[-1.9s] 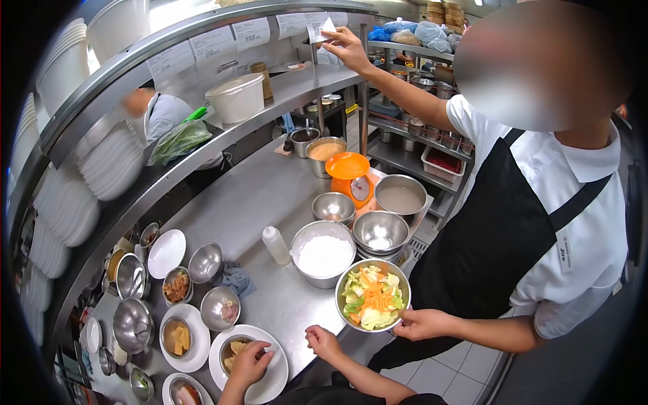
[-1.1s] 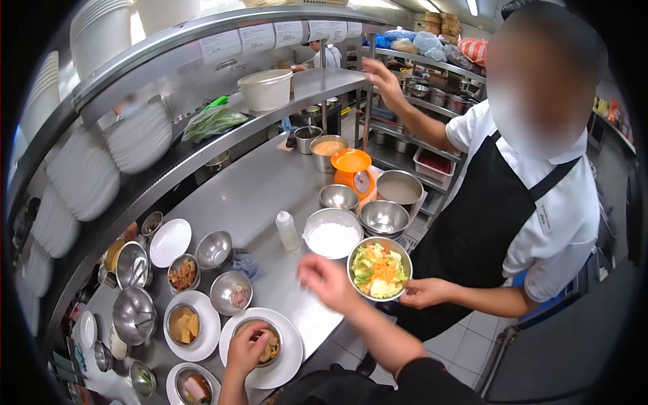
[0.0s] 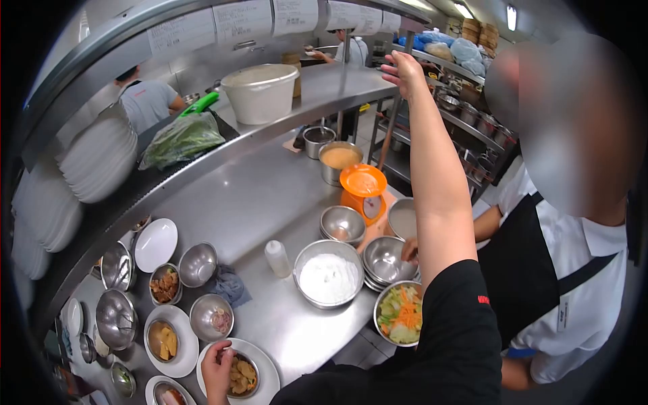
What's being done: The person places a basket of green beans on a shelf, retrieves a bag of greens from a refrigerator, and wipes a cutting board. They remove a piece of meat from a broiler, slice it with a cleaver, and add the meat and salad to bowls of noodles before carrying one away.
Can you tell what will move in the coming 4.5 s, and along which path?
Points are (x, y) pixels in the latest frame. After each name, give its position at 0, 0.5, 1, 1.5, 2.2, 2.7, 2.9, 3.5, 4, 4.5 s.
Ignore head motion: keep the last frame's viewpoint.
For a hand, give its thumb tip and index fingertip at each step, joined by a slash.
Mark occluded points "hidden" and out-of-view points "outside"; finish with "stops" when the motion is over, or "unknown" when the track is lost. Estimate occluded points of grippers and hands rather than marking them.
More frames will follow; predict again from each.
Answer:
white paper order ticket: (369, 21) (368, 32) (270, 215) (240, 357) (247, 361) (249, 356) (250, 354) (255, 351) (268, 346) (272, 348)
left hand: (230, 349)/(228, 342) (231, 352)/(228, 346) (231, 360)/(231, 350) (237, 364)/(245, 360) (238, 366)/(244, 362) (244, 362)/(248, 357) (245, 360)/(249, 355) (249, 357)/(250, 350) (258, 356)/(258, 343) (261, 357)/(259, 344)
right hand: (391, 48)/(390, 49) (377, 44)/(378, 43) (309, 234)/(309, 224) (264, 364)/(265, 359) (264, 361)/(266, 355) (265, 359)/(268, 351) (266, 358)/(268, 351) (272, 354)/(274, 345) (284, 347)/(286, 340) (286, 348)/(288, 340)

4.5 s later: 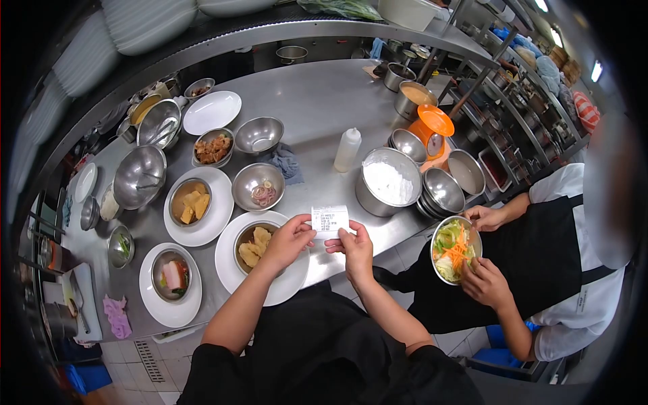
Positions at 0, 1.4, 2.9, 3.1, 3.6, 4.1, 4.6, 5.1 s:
left hand: (313, 230)/(312, 218) (228, 292)/(234, 299) stops

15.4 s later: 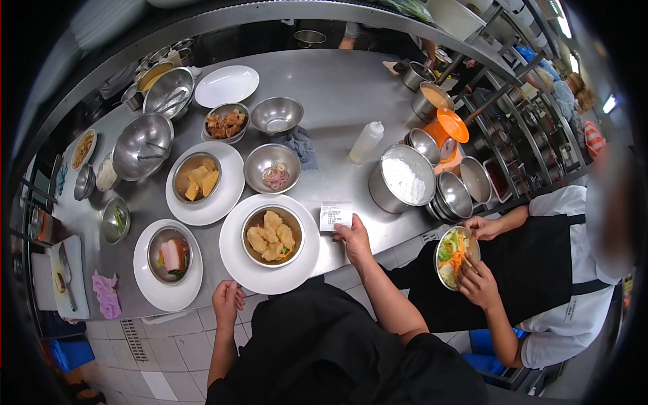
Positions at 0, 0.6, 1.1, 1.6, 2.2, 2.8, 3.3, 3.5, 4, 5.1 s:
white paper order ticket: (336, 217) (337, 216) (337, 217) (337, 217) (335, 215) (346, 211) (578, 95) (599, 97) (529, 38) hidden

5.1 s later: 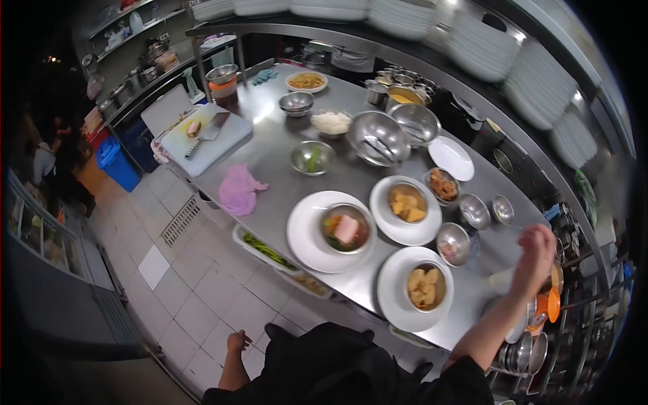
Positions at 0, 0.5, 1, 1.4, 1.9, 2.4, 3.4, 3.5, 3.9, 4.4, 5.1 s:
white bowl of stir-fried noodles: (306, 82) (306, 82) (306, 82) (306, 82) (288, 85) (269, 88) (273, 150) stops
steel bowl of white rice: (331, 124) (331, 124) (332, 116) (322, 93) (325, 98) (328, 102) stops
steel bowl of chopped meat: (297, 103) (297, 103) (297, 103) (297, 103) (287, 113) (300, 91) stops
left hand: (241, 325)/(250, 339) (207, 302)/(203, 298) (169, 209)/(171, 211) (238, 104)/(242, 107) (290, 90)/(293, 95) (258, 92)/(263, 94) (244, 151)/(247, 156) (226, 141)/(231, 145) (177, 218)/(180, 224) (137, 311)/(136, 316) (159, 261)/(159, 266)
right hand: (538, 231)/(537, 223) (271, 173)/(275, 171) (337, 122)/(346, 120) (317, 104)/(326, 101) (296, 104)/(296, 112) (294, 94)/(299, 101) (249, 189)/(250, 189) (233, 203)/(234, 203) (198, 253)/(205, 251) (222, 208)/(232, 207) (226, 207)/(233, 209)

